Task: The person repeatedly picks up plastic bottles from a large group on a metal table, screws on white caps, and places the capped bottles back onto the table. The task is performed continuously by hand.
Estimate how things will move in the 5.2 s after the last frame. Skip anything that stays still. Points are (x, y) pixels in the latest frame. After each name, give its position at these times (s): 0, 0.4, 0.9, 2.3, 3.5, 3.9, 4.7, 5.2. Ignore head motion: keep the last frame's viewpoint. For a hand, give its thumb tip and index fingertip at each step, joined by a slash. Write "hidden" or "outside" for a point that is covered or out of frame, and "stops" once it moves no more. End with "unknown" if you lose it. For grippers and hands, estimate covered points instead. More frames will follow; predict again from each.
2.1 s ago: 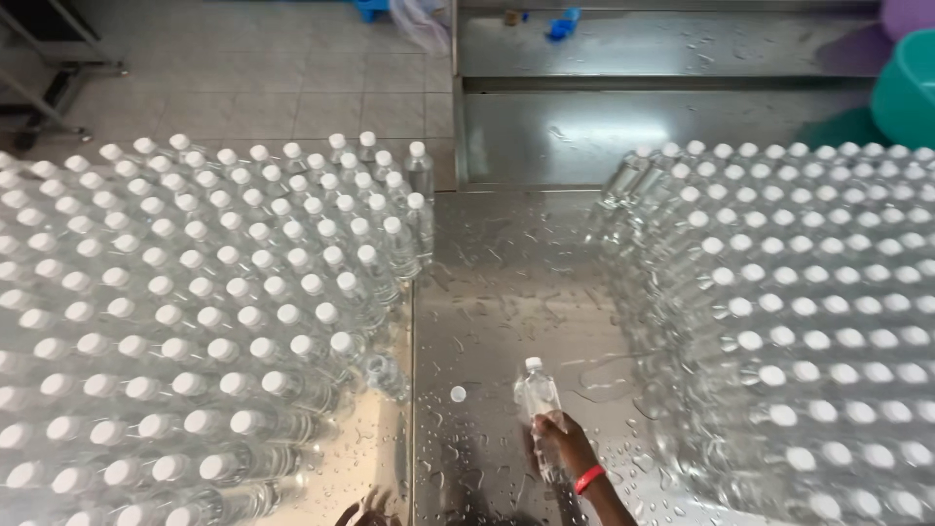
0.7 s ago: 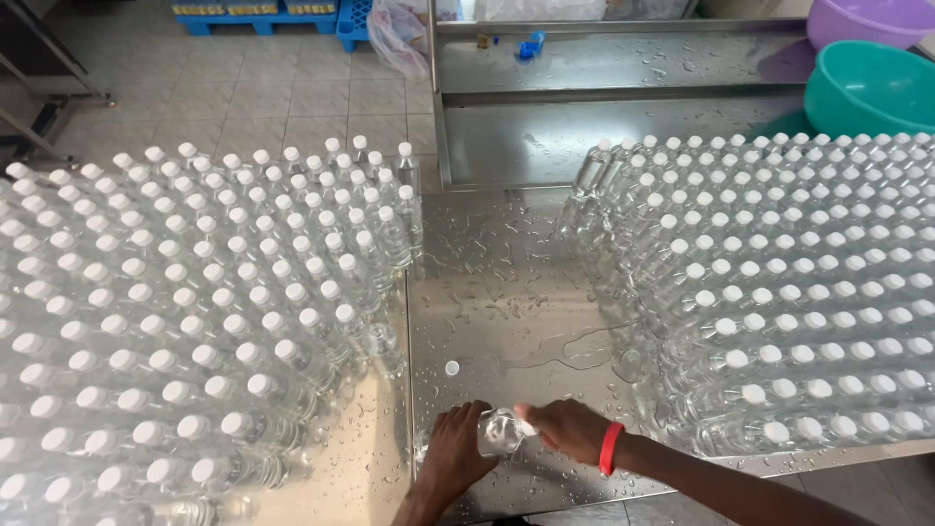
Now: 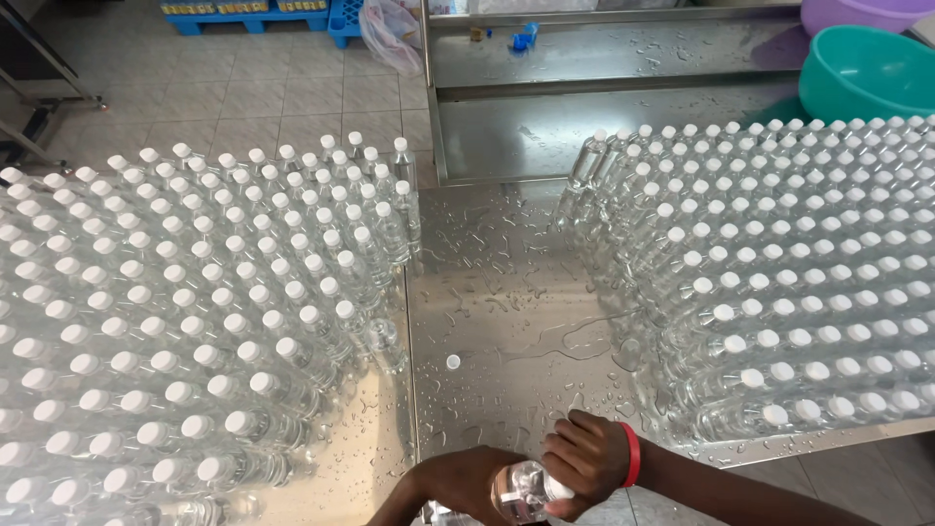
clear plastic bottle with white cap: (519, 491) (522, 442) (529, 399) hidden hidden hidden hidden hidden
clear plastic bottle with white cap: (408, 219) (408, 219) (408, 219) (408, 219) (523, 395) (508, 386) (489, 416) (490, 422)
left hand: outside/(545, 484) (521, 483)/(514, 438) (534, 428)/(554, 382) unknown
right hand: (549, 519)/(561, 471) (542, 418)/(540, 437) (579, 399)/(591, 426) (499, 219)/(494, 188) (520, 408)/(525, 403) (493, 423)/(511, 391) (510, 419)/(522, 406) (515, 437)/(529, 417)

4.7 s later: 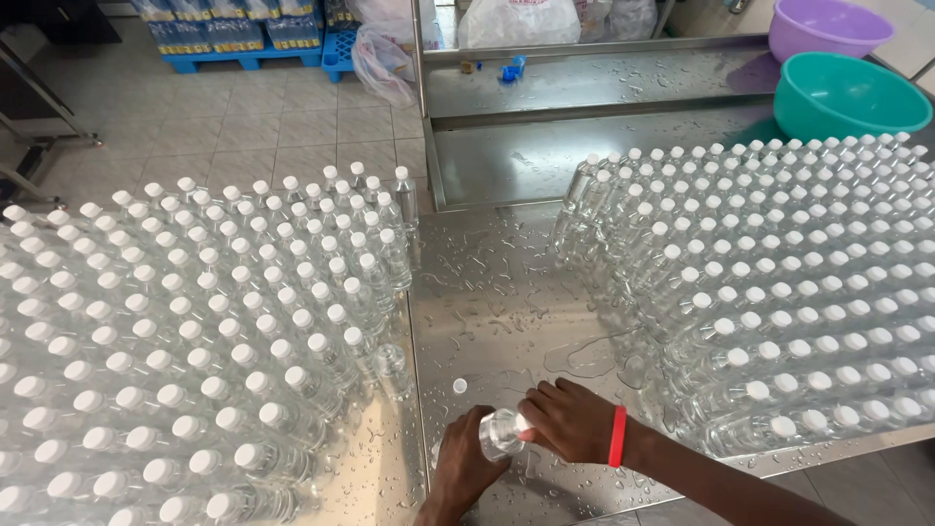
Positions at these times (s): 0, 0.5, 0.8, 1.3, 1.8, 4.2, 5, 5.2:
clear plastic bottle with white cap: (500, 435) (501, 441) (502, 445) (523, 456) (565, 434) hidden hidden hidden
clear plastic bottle with white cap: (396, 266) (396, 266) (396, 266) (396, 266) (396, 266) (534, 385) (534, 409) (535, 407)
left hand: (510, 460)/(498, 422) (511, 477)/(496, 429) (515, 481)/(499, 432) (553, 489)/(515, 452) (569, 475)/(549, 431) (405, 511)/(406, 515) (436, 519)/(409, 493) (436, 523)/(415, 491)
right hand: (522, 437)/(533, 423) (528, 455)/(541, 435) (522, 437)/(561, 454) (546, 429)/(573, 456) (583, 403)/(606, 434) (529, 389)/(533, 404) (529, 422)/(536, 426) (530, 417)/(535, 421)

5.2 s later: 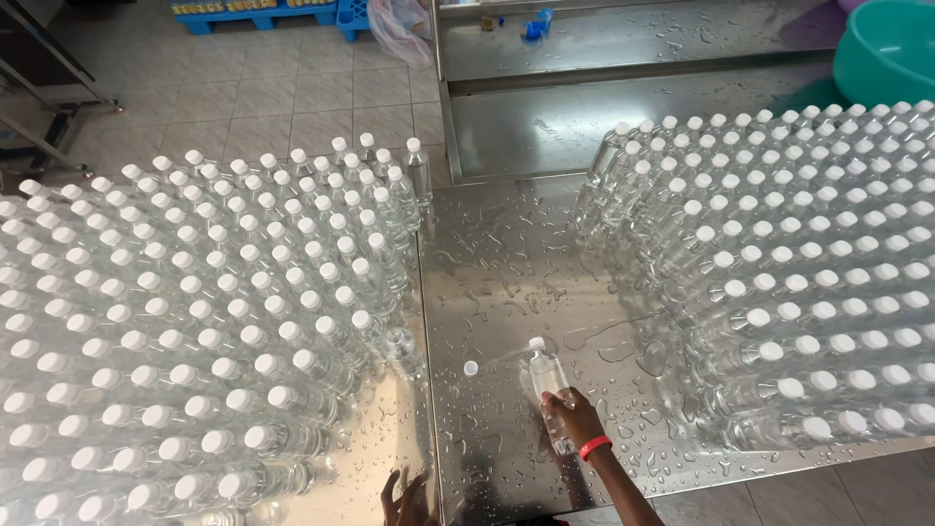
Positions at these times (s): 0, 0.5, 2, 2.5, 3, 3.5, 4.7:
clear plastic bottle with white cap: (552, 393) (566, 359) (522, 396) (523, 420) (530, 443) (543, 443) (556, 418)
left hand: (448, 506)/(428, 474) (469, 486)/(455, 444) (568, 434)/(520, 380) (535, 452)/(522, 408) (536, 479)/(531, 439) (539, 478)/(537, 445) (561, 436)/(580, 411)
right hand: (546, 404)/(551, 408) (540, 410)/(555, 347) (506, 428)/(516, 386) (556, 437)/(536, 388) (551, 420)/(594, 445) (566, 425)/(607, 448) (602, 455)/(618, 461)

